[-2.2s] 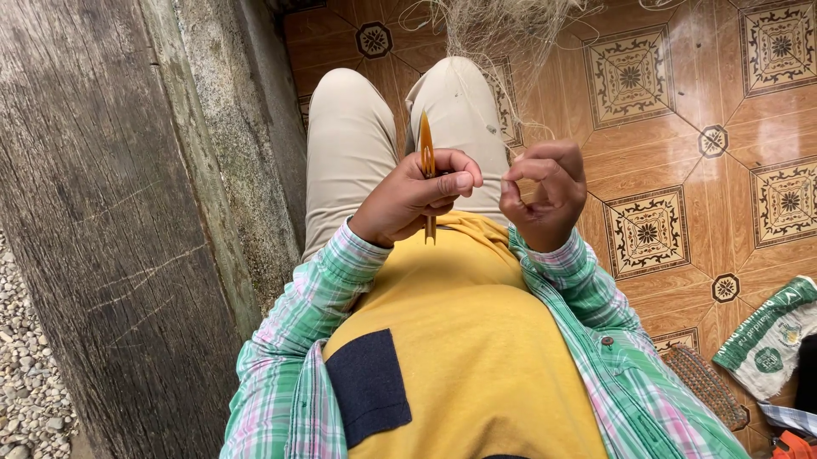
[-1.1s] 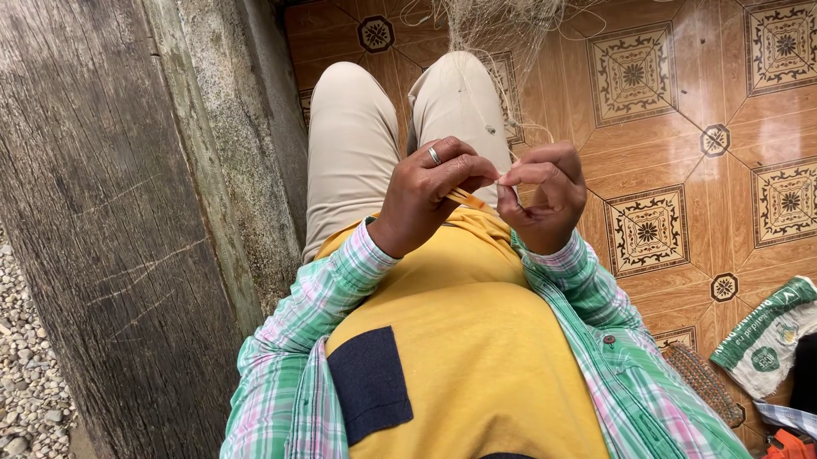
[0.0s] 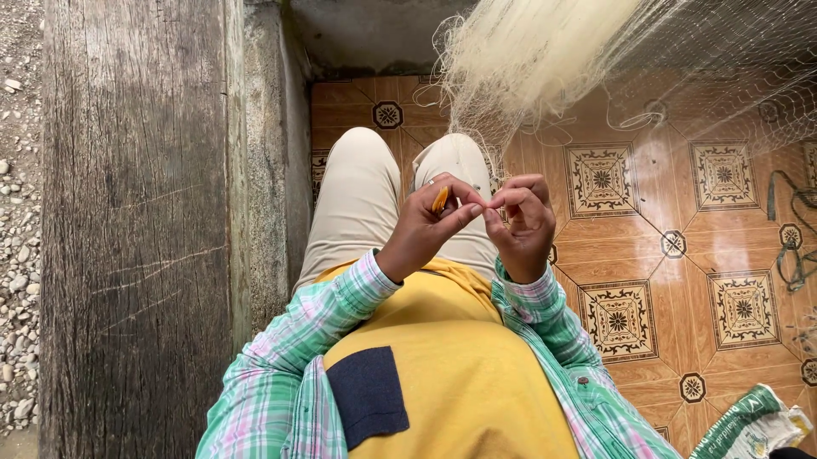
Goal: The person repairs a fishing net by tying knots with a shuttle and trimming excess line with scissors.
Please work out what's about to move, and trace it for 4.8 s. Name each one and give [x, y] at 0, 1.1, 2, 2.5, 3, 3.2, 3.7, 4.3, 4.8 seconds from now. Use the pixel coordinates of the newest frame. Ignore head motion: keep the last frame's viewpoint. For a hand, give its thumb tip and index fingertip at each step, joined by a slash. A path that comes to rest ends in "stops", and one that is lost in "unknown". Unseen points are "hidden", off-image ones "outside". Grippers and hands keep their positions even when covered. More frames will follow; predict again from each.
orange netting shuttle: [440, 200] [449, 197] [442, 188] [448, 197] [458, 201] [459, 204] [461, 238] [446, 192] [442, 185]
pale nylon fishing net: [536, 57] [544, 61] [536, 63] [528, 65] [518, 76] [515, 78] [512, 81] [514, 77] [515, 73]
right hand: [482, 205]/[489, 205] [491, 201]/[496, 204] [480, 202]/[483, 187] [483, 199]/[485, 200] [479, 212]/[481, 216] [484, 207]/[486, 216] [480, 207]/[486, 210] [481, 202]/[484, 202] [481, 202]/[492, 204]

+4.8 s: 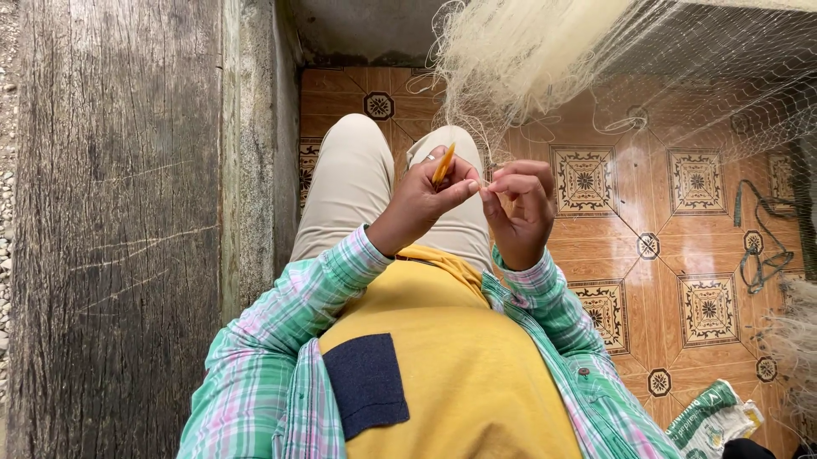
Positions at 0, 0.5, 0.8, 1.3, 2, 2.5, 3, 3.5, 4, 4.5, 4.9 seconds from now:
orange netting shuttle: [443, 166] [442, 170] [442, 172] [443, 173] [439, 173] [443, 183] [447, 194] [461, 219] [448, 194] [447, 195] [434, 171]
pale nylon fishing net: [526, 54] [523, 59] [523, 64] [521, 65] [524, 59] [526, 70] [530, 78] [536, 75] [540, 76] [535, 75] [532, 77]
left hand: [481, 185]/[479, 183] [478, 183]/[476, 179] [477, 183]/[471, 180] [478, 186]/[472, 183] [477, 176]/[477, 172] [469, 175]/[469, 169] [474, 182]/[475, 178] [488, 199]/[492, 198] [482, 190]/[487, 190] [483, 191]/[487, 188] [470, 170]/[474, 172]
right hand: [482, 184]/[493, 187] [485, 188]/[488, 184] [479, 192]/[485, 186] [484, 185]/[485, 187] [493, 182]/[494, 185] [498, 184]/[502, 185] [507, 183]/[511, 184] [513, 178]/[516, 182] [526, 182]/[525, 180] [500, 186]/[484, 169] [500, 187]/[493, 186]

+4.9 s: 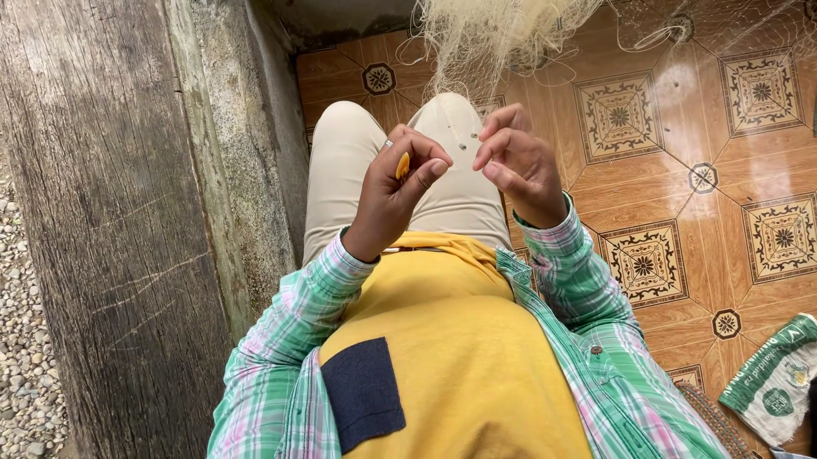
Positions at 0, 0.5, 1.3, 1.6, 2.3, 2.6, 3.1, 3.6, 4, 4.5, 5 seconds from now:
orange netting shuttle: [402, 166] [405, 160] [413, 160] [421, 167] [412, 152] [433, 165] [417, 154] [399, 151] [397, 151] [391, 144] [403, 143]
left hand: [442, 158]/[448, 158] [445, 164]/[452, 163] [444, 158]/[449, 158] [447, 154]/[454, 144] [441, 147]/[440, 152] [472, 175]/[470, 160] [449, 158]/[443, 158] [424, 136]/[427, 144] [423, 139]/[428, 145] [413, 131]/[417, 136] [440, 150]/[435, 143]
right hand: [484, 168]/[478, 166] [484, 152]/[480, 135] [475, 162]/[477, 163] [490, 179]/[486, 179] [505, 173]/[507, 171] [484, 201]/[487, 199] [497, 187]/[503, 183] [514, 171]/[514, 169] [460, 139]/[448, 133] [503, 137]/[504, 137] [479, 148]/[483, 145]

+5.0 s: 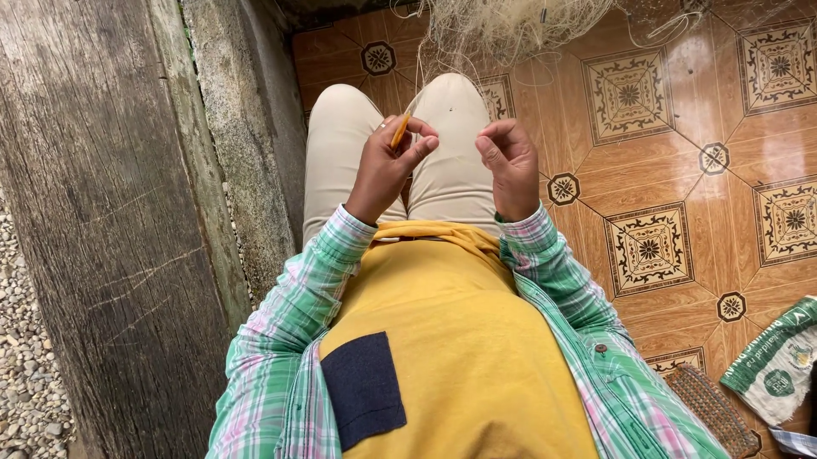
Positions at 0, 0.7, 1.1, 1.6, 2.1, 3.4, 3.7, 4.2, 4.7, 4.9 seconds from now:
orange netting shuttle: [400, 133] [403, 132] [389, 129] [385, 133] [383, 139] [405, 145] [416, 157] [426, 210] [409, 205] [403, 190]
pale nylon fishing net: [508, 26] [505, 28] [502, 22] [489, 25] [479, 19] [479, 46] [484, 48] stops
left hand: [439, 139]/[433, 132] [420, 126]/[417, 130] [411, 122]/[412, 129] [407, 124]/[409, 128] [411, 132]/[414, 135] [432, 140]/[429, 137] [436, 156]/[422, 120] [416, 233]/[406, 191] [451, 211]/[447, 227] [443, 187]/[450, 206]
right hand: [480, 136]/[484, 132] [472, 153]/[450, 135] [493, 149]/[505, 121] [482, 175]/[485, 152] [515, 126]/[452, 125] [491, 161]/[482, 154] [519, 154]/[509, 147] [542, 150]/[521, 141] [547, 152]/[524, 135] [542, 157]/[524, 136]

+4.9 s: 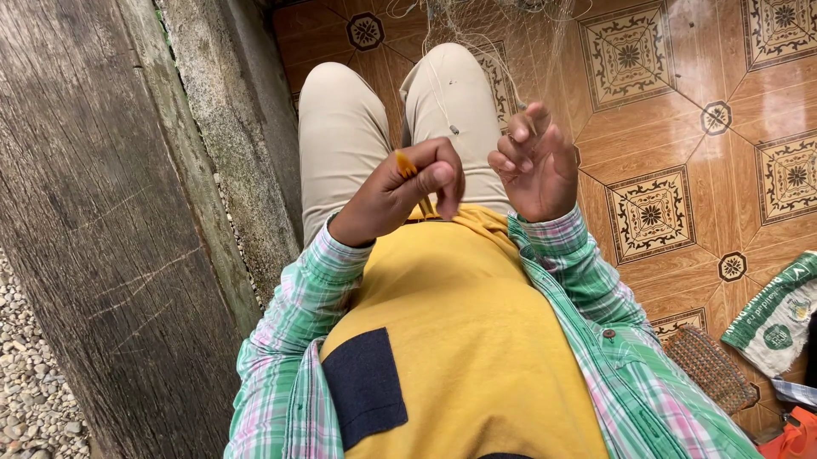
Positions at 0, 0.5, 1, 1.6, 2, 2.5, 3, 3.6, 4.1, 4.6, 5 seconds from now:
orange netting shuttle: [411, 175] [442, 168] [408, 159] [440, 192] [471, 221] [505, 252] [500, 253] [428, 179] [427, 172] [433, 177] [434, 174]
pale nylon fishing net: [495, 15] [491, 19] [486, 21] [490, 21] [491, 22] [488, 27] stops
left hand: [455, 169]/[462, 189] [454, 167]/[433, 168] [440, 141]/[438, 158] [429, 192]/[433, 183] [466, 214]/[481, 201] [490, 237]/[506, 229] [473, 237]/[491, 230] [447, 163]/[441, 174] [442, 157]/[440, 169] [447, 162]/[438, 173] [450, 164]/[442, 171]
right hand: [553, 129]/[533, 106] [523, 148]/[528, 111] [523, 151]/[511, 126] [506, 161]/[497, 141] [481, 175]/[484, 148] [486, 173]/[496, 165] [481, 176]/[497, 155] [492, 183]/[487, 166] [481, 188]/[475, 180] [480, 182]/[475, 179] [476, 180]/[473, 176]

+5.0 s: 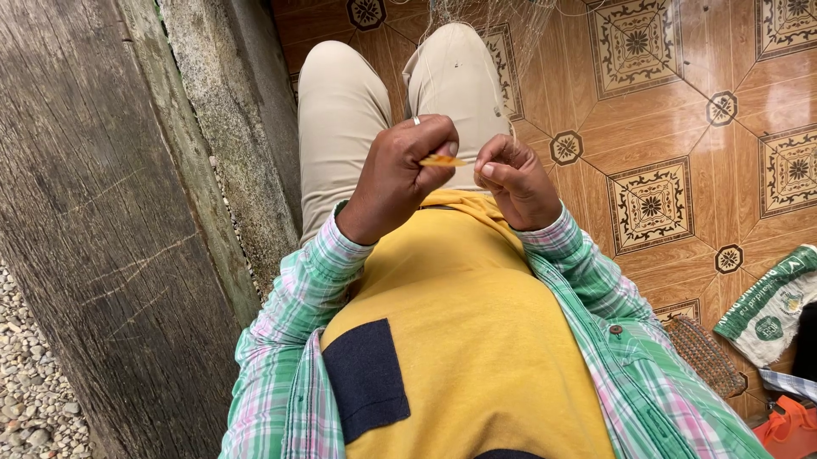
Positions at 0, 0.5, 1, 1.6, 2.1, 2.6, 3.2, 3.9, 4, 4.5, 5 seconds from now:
orange netting shuttle: [440, 162] [420, 172] hidden hidden [425, 117] [410, 119] [403, 108] [417, 136] [417, 137] [419, 141] [408, 134]
scissors with maroon and white handles: hidden hidden hidden hidden [468, 140] [450, 94] [433, 87] [450, 117] [449, 117] [446, 117] [438, 112]
pale nylon fishing net: [498, 10] [458, 19] [457, 16] [482, 1] outside outside outside outside stops
left hand: [458, 152]/[449, 159] [409, 189]/[409, 190] [403, 196]/[399, 186] [415, 196]/[408, 189] [434, 130]/[431, 134] [443, 132]/[437, 126] [441, 126]/[448, 87] [471, 145]/[458, 124] [468, 143]/[458, 125] [459, 133]/[455, 131] [458, 145]/[452, 140]
right hand: [482, 169]/[478, 165] [478, 143]/[474, 137] [455, 120]/[451, 115] [487, 96]/[480, 95] [504, 86]/[497, 82] [535, 76]/[512, 74] [534, 85]/[517, 83] [479, 114]/[465, 115] [476, 113]/[460, 115] [479, 118]/[464, 105] [467, 127]/[465, 113]

